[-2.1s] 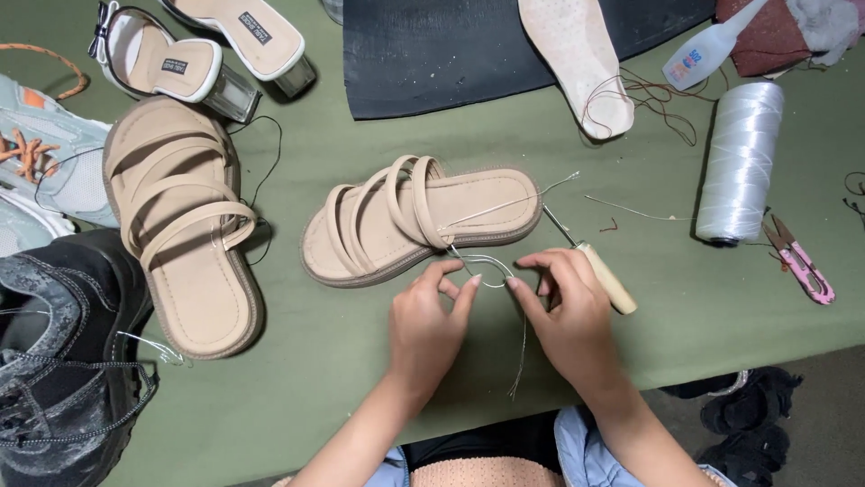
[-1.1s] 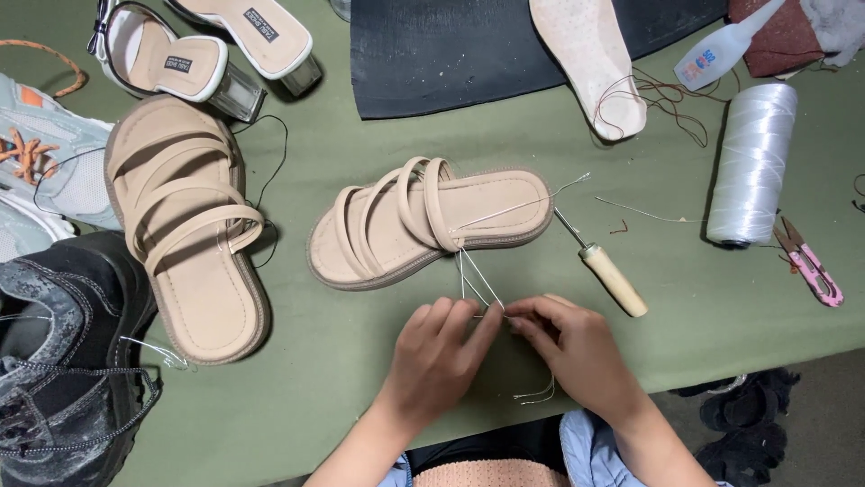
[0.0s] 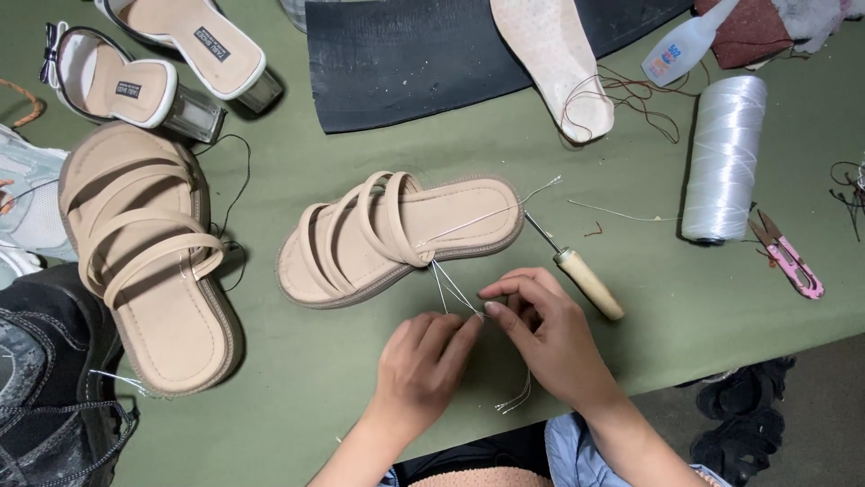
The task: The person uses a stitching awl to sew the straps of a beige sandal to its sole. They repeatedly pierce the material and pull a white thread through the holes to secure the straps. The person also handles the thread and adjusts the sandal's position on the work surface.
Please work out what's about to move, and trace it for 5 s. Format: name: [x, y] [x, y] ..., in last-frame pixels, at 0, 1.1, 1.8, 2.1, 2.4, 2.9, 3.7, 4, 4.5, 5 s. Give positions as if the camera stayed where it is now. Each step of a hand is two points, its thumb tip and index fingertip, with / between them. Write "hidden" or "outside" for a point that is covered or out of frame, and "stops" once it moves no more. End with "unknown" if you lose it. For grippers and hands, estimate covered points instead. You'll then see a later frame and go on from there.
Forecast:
length of white thread: [462, 298] [445, 290] [457, 291] [471, 293] [460, 286] [461, 288] [452, 306] [488, 279] [479, 298] [472, 311]
left hand: [463, 329]/[474, 321] [454, 330]/[459, 326] [421, 337]/[418, 328] [442, 323]/[437, 318] [442, 300]/[435, 273] [456, 292]/[458, 296] [472, 355]/[471, 360] [409, 309]/[392, 299] [404, 281]/[392, 242] [403, 281]/[392, 250]
right hand: [493, 305]/[482, 300] [462, 308]/[447, 307] [515, 324]/[482, 319] [503, 309]/[503, 285] [490, 310]/[469, 300] [499, 302]/[483, 299] [441, 304]/[438, 320] [541, 293]/[524, 313] [621, 348]/[606, 375] [595, 398]/[583, 425]

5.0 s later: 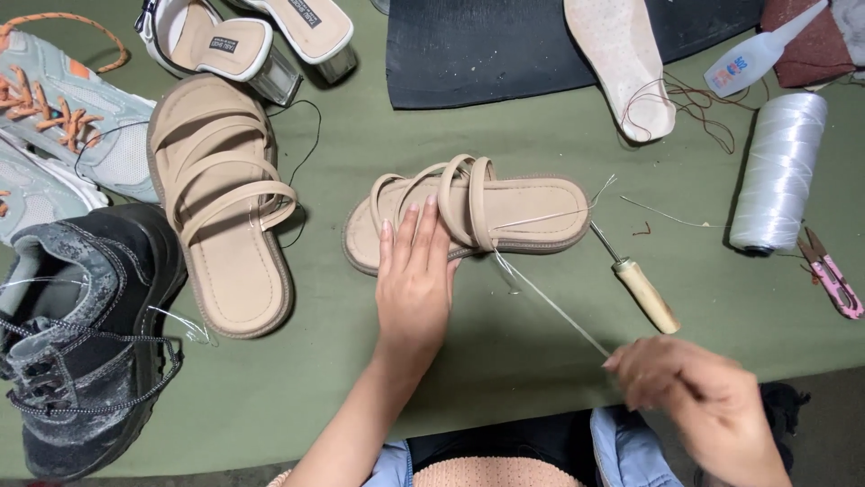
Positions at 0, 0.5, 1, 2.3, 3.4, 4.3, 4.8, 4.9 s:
beige strappy sandal: [466, 221] [467, 222] [467, 222] [489, 222] [443, 211] stops
length of white thread: [530, 287] [489, 284] [514, 262] [602, 198] [507, 246] [535, 306] [499, 253] [494, 254]
left hand: [453, 259]/[449, 226] [515, 330]/[515, 333] [455, 295]/[461, 271] [502, 276]/[474, 190] [444, 255]/[418, 186] [484, 257]/[498, 262] stops
right hand: [653, 376]/[636, 404] [567, 267]/[562, 238] [545, 285]/[541, 304] [792, 60]/[787, 72] [492, 298]/[497, 263] [615, 293]/[578, 285] [513, 215]/[505, 196] [496, 224]/[498, 200]

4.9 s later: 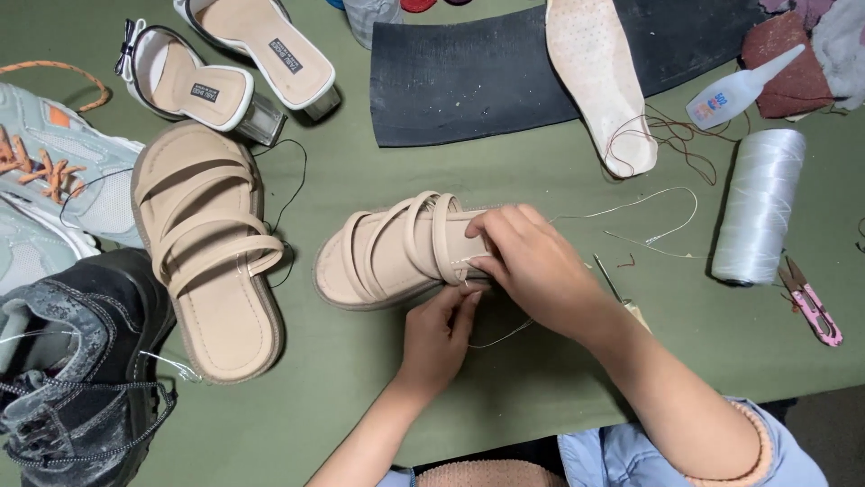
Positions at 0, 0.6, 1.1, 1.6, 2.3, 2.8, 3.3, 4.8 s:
wooden-handled stitching awl: [630, 311] [630, 311] [630, 311] [630, 311] [630, 311] [624, 320] [690, 315] [501, 320]
left hand: [472, 297]/[482, 290] [466, 298]/[481, 293] [470, 288]/[473, 290] [465, 287]/[478, 284] outside/[611, 465] [399, 316]/[388, 289] [422, 304]/[396, 276] [455, 265]/[415, 188]
right hand: [480, 263]/[481, 240] [489, 275]/[498, 269] [488, 219]/[479, 243] [504, 193]/[494, 225] [558, 162]/[544, 150] [605, 329]/[624, 294] [671, 313]/[691, 274] [490, 320]/[483, 307]

